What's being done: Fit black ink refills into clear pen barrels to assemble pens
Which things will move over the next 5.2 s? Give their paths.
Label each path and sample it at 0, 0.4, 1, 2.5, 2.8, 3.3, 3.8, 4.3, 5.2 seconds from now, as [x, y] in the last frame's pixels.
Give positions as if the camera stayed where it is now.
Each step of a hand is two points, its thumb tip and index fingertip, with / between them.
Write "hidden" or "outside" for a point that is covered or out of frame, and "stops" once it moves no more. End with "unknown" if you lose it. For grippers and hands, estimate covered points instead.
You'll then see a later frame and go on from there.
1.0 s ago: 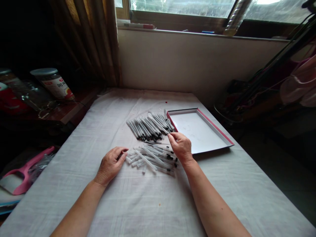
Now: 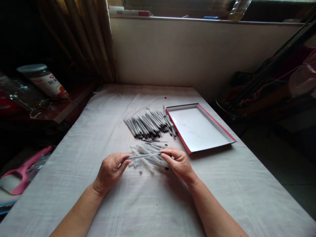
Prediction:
clear pen with black tip: [144, 156] [144, 153] [145, 151] [143, 157] [144, 155] [141, 154] [142, 156] [118, 146] [139, 161]
left hand: [130, 160]/[130, 158] [128, 159]/[128, 152] [128, 157]/[127, 151] [128, 157]/[125, 167] [129, 157]/[127, 156] [126, 156]/[125, 161] [127, 157]/[125, 160] [104, 147]/[104, 151] [129, 156]/[120, 166]
right hand: [161, 154]/[158, 154] [164, 152]/[161, 151] [164, 151]/[161, 151] [162, 154]/[159, 153] [163, 152]/[160, 152] [165, 153]/[162, 149] [162, 154]/[159, 154] [169, 150]/[166, 152] [153, 164]/[154, 164]

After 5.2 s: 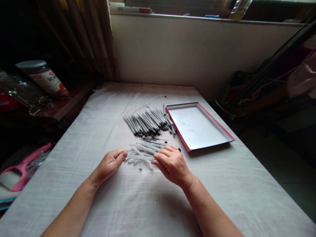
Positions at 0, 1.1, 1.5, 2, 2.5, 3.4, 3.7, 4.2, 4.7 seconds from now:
clear pen with black tip: hidden hidden hidden [156, 122] [143, 145] [147, 159] [144, 157] stops
left hand: [129, 153]/[120, 163] [124, 153]/[126, 147] [124, 153]/[127, 146] [125, 153]/[127, 147] [125, 151]/[120, 138] [132, 160]/[135, 157] [133, 160]/[132, 155] [134, 157]/[132, 152] [133, 156]/[131, 155]
right hand: [153, 160]/[153, 161] [162, 137]/[161, 135] [161, 128]/[162, 131] [159, 126]/[160, 128] [160, 150]/[158, 150] [164, 158]/[162, 156] [164, 156]/[163, 155] stops

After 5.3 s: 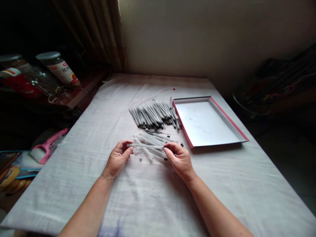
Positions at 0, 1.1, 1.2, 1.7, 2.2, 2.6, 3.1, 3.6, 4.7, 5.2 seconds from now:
clear pen with black tip: [146, 146] [152, 151] [152, 149] [153, 151] [143, 147] [143, 149] [151, 157] [131, 149] hidden hidden
left hand: [134, 147]/[132, 143] [139, 152]/[138, 152] [137, 150]/[136, 154] [138, 153]/[136, 157] [130, 148]/[130, 147] [129, 148]/[127, 146] [139, 157]/[140, 152] [121, 143]/[122, 144] [143, 122]/[147, 118] [151, 116]/[153, 117]
right hand: [165, 149]/[163, 148] [171, 152]/[171, 149] [176, 150]/[175, 146] [174, 151]/[170, 148] [185, 146]/[182, 144] [179, 148]/[177, 147] [164, 158]/[163, 162] [170, 155]/[168, 154] [169, 152]/[167, 153] [171, 151]/[168, 153]

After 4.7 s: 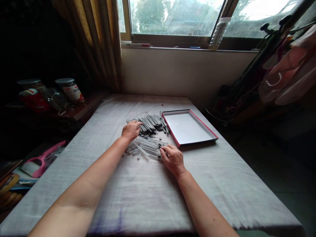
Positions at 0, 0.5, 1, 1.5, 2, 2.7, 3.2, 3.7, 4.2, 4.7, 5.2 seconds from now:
clear pen with black tip: hidden hidden hidden [145, 130] [153, 151] [152, 148] [152, 148] [153, 148] [151, 146] [151, 146] [145, 145]
left hand: [139, 128]/[142, 126] [146, 124]/[147, 125] [144, 124]/[145, 126] [145, 130]/[148, 131] [147, 154]/[150, 149] [143, 152]/[142, 149] [141, 150]/[140, 149] [141, 150]/[141, 149] [140, 148]/[139, 156] [139, 147]/[138, 156] [133, 145]/[133, 151]
right hand: [161, 149]/[160, 151] [162, 148]/[161, 150] [162, 148]/[160, 150] [163, 147]/[161, 146] [158, 151]/[156, 156] [165, 146]/[163, 146] [165, 146]/[164, 146] [164, 146]/[163, 145] [167, 145]/[165, 143] [164, 147]/[162, 145] [173, 141]/[172, 142]

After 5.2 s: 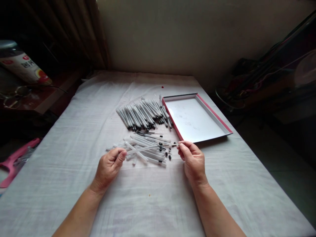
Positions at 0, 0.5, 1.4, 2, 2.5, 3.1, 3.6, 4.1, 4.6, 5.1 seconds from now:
clear pen with black tip: [141, 149] [129, 144] [147, 160] hidden hidden hidden hidden hidden hidden hidden
clear pen with black tip: hidden hidden hidden hidden hidden hidden hidden hidden [137, 128] [150, 153]
left hand: [125, 152]/[125, 157] [116, 149]/[116, 155] [137, 163]/[136, 161] [122, 148]/[120, 147] [129, 151]/[129, 143] [139, 126]/[144, 124] [144, 123]/[146, 124] [144, 123]/[146, 124] [135, 128]/[137, 125] [145, 155]/[147, 151]
right hand: [179, 144]/[177, 144] [172, 146]/[171, 145] [162, 155]/[164, 165] [171, 145]/[170, 145] [171, 146]/[168, 146] [172, 147]/[167, 141] [173, 150]/[166, 151] [174, 152]/[168, 154] [174, 149]/[168, 147] [155, 154]/[152, 156]

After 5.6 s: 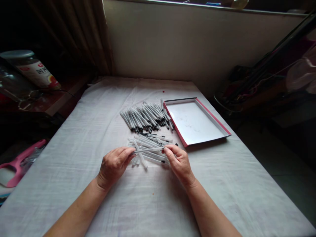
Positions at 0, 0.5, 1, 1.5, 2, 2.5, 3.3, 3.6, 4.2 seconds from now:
clear pen with black tip: [149, 150] [147, 151] [146, 151] [145, 151] [142, 146] [143, 145] [143, 148] [142, 147] [143, 149]
left hand: [133, 155]/[134, 151] [133, 155]/[135, 151] [131, 154]/[130, 154] [130, 153]/[131, 151] [126, 148]/[126, 146] [130, 150]/[130, 145] [126, 149]/[123, 159] [123, 147]/[120, 162] [126, 149]/[122, 162]
right hand: [165, 148]/[162, 152] [164, 149]/[160, 147] [165, 149]/[161, 148] [165, 150]/[162, 149] [161, 147]/[157, 146] [162, 144]/[159, 144] [163, 146]/[159, 143] [166, 144]/[162, 142] [162, 147]/[159, 148]

